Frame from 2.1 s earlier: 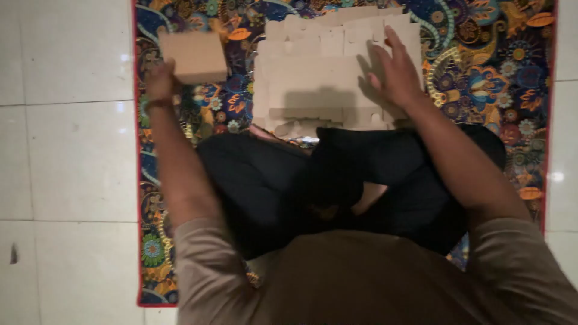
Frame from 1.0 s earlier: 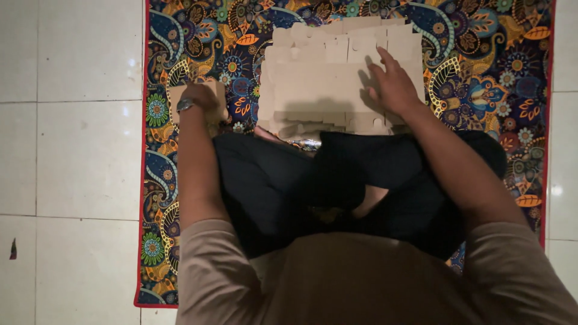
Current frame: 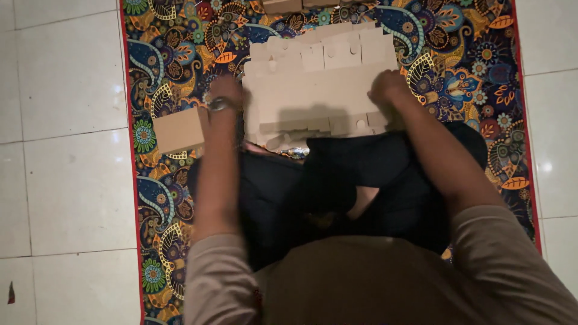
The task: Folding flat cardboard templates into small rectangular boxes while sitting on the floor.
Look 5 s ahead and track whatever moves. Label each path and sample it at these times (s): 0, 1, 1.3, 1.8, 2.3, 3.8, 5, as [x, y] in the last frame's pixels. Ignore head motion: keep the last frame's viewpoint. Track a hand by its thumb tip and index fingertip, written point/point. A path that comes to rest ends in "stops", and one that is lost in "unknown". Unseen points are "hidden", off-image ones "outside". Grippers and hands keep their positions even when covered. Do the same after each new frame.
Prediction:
die-cut cardboard box template: [318, 97] [324, 86] [325, 84] [324, 93] [327, 88] [342, 50] [325, 69]
left hand: [238, 84]/[232, 86] [264, 89]/[257, 92] [261, 81]/[257, 94] [275, 82]/[277, 80] [271, 67]/[288, 69] [241, 55]/[246, 64] [308, 112]/[305, 112]
right hand: [370, 92]/[382, 88] [381, 66]/[386, 60] [386, 70]/[393, 77] [377, 88]/[386, 73] [383, 74]/[383, 71] [364, 90]/[362, 92] [354, 116]/[347, 106]

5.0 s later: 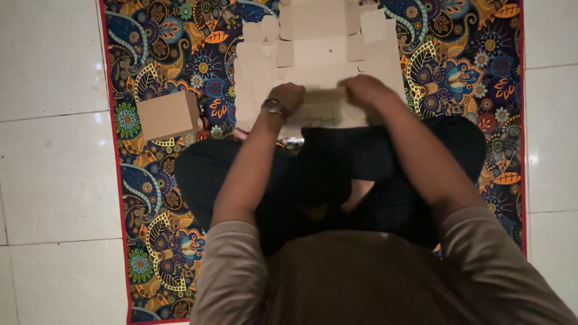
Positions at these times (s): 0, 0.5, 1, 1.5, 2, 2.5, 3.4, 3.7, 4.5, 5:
die-cut cardboard box template: [318, 51] [315, 48] [314, 46] [316, 57] [314, 61] [318, 63] [327, 69] [325, 81] [320, 101] [318, 95]
left hand: [300, 97]/[297, 97] [301, 92]/[309, 80] [309, 96]/[309, 77] [309, 109]/[300, 98] [290, 72]/[300, 57] [313, 101]/[314, 75] [319, 116]/[316, 101] [334, 124]/[334, 118] [328, 122]/[316, 82] [335, 124]/[324, 106]
right hand: [349, 103]/[341, 92] [336, 85]/[332, 83] [334, 89]/[330, 80] [334, 102]/[331, 100] [333, 78]/[333, 62] [329, 104]/[330, 61] [335, 110]/[341, 105] [332, 76]/[342, 72] [336, 84]/[337, 82] [323, 114]/[311, 87]

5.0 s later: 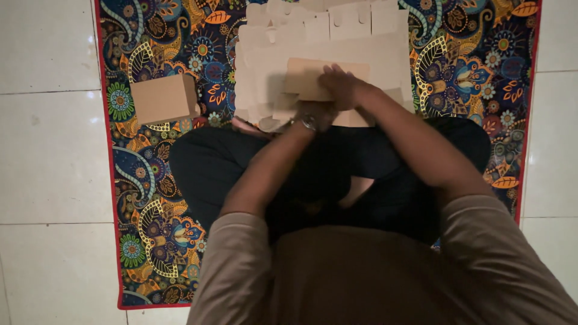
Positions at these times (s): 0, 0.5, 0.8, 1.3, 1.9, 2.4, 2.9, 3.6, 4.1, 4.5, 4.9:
die-cut cardboard box template: [326, 88] [327, 91] [334, 87] [326, 83] [327, 82] [325, 84] [329, 68] [326, 55] [323, 48] [319, 42] [316, 44]
left hand: [342, 120]/[331, 100] [339, 111]/[336, 87] [339, 113]/[333, 86] [297, 51]/[300, 16] [296, 55]/[303, 35] [309, 54]/[306, 56] [292, 49]/[255, 15] [291, 58]/[288, 49] [289, 80]/[274, 88] [292, 84]/[286, 62] [307, 94]/[300, 97]
right hand: [330, 108]/[319, 80] [337, 104]/[323, 83] [343, 67]/[337, 47] [343, 56]/[330, 37] [334, 64]/[338, 35] [345, 52]/[348, 54] [362, 24]/outside [374, 49]/[370, 44] [357, 82]/[367, 91] [365, 77]/[367, 66] [351, 89]/[364, 88]

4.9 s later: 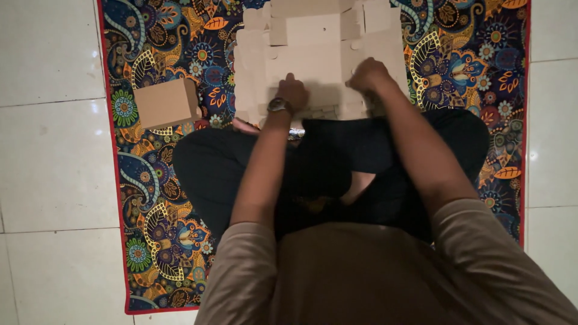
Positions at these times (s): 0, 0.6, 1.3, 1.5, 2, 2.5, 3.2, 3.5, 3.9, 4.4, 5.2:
die-cut cardboard box template: [313, 41] [313, 44] [310, 47] [313, 44] [315, 41] [314, 42] [319, 45] [317, 52] [318, 60] [321, 62] [320, 68]
left hand: [306, 91]/[299, 95] [300, 100]/[298, 83] [301, 87]/[288, 81] [284, 74]/[258, 62] [295, 73]/[296, 57] [314, 71]/[306, 67] [289, 64]/[277, 64] [295, 77]/[294, 61] [301, 82]/[300, 76] [300, 72]/[283, 59] [290, 64]/[282, 60]
right hand: [350, 85]/[363, 84] [348, 87]/[349, 77] [328, 105]/[327, 97] [339, 78]/[342, 84] [334, 71]/[337, 60] [337, 75]/[326, 74] [348, 68]/[361, 57] [344, 79]/[339, 61] [338, 78]/[333, 77] [342, 84]/[349, 89] [356, 59]/[351, 61]

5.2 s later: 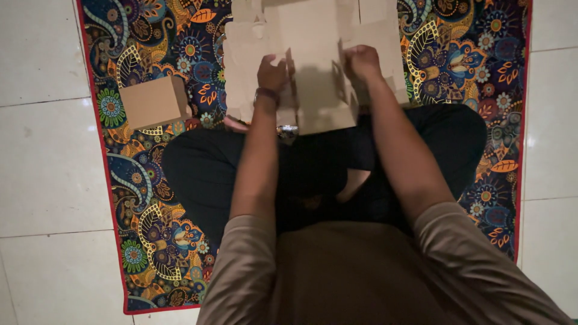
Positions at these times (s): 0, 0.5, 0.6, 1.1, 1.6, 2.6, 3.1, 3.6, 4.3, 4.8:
die-cut cardboard box template: [313, 65] [318, 62] [314, 67] [314, 79] [318, 81] [319, 95] [318, 93] [316, 88] [327, 53] [316, 41]
left hand: [283, 61]/[275, 57] [295, 64]/[276, 53] [289, 70]/[276, 48] [293, 71]/[295, 59] [296, 69]/[298, 50] [293, 64]/[274, 44] [293, 63]/[296, 46] [303, 71]/[295, 43] [305, 64]/[284, 58] [278, 68]/[275, 68]
right hand: [350, 55]/[345, 57] [329, 66]/[350, 44] [330, 67]/[342, 45] [329, 69]/[334, 60] [341, 67]/[338, 47] [348, 62]/[352, 54] [341, 55]/[341, 50] [337, 66]/[339, 54] [363, 26]/[377, 4] [313, 107]/[309, 97]

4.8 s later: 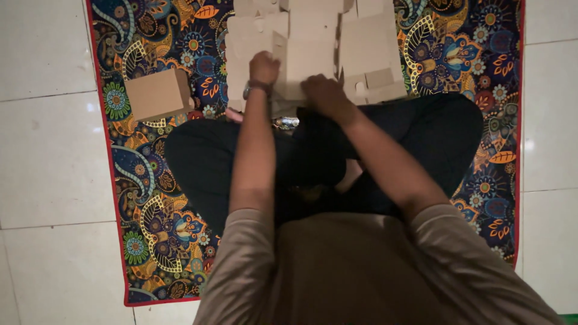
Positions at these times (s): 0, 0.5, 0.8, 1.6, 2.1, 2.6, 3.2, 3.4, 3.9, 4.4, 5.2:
die-cut cardboard box template: [313, 34] [319, 37] [320, 39] [328, 37] [330, 37] [330, 37] [330, 37] [331, 37] [331, 36] [330, 36] [320, 38]
left hand: [276, 61]/[273, 62] [278, 62]/[273, 61] [280, 61]/[274, 60] [301, 71]/[299, 65] [303, 69]/[300, 61] [301, 70]/[298, 61] [307, 69]/[302, 60] [304, 68]/[298, 60] [306, 70]/[303, 61] [312, 68]/[304, 67] [293, 64]/[289, 50]
right hand: [310, 100]/[307, 90] [306, 90]/[308, 88] [311, 73]/[313, 74] [314, 69]/[311, 70] [320, 70]/[314, 70] [320, 67]/[315, 73] [316, 63]/[314, 69] [320, 66]/[315, 72] [317, 64]/[319, 72] [310, 65]/[304, 68] [325, 55]/[325, 49]

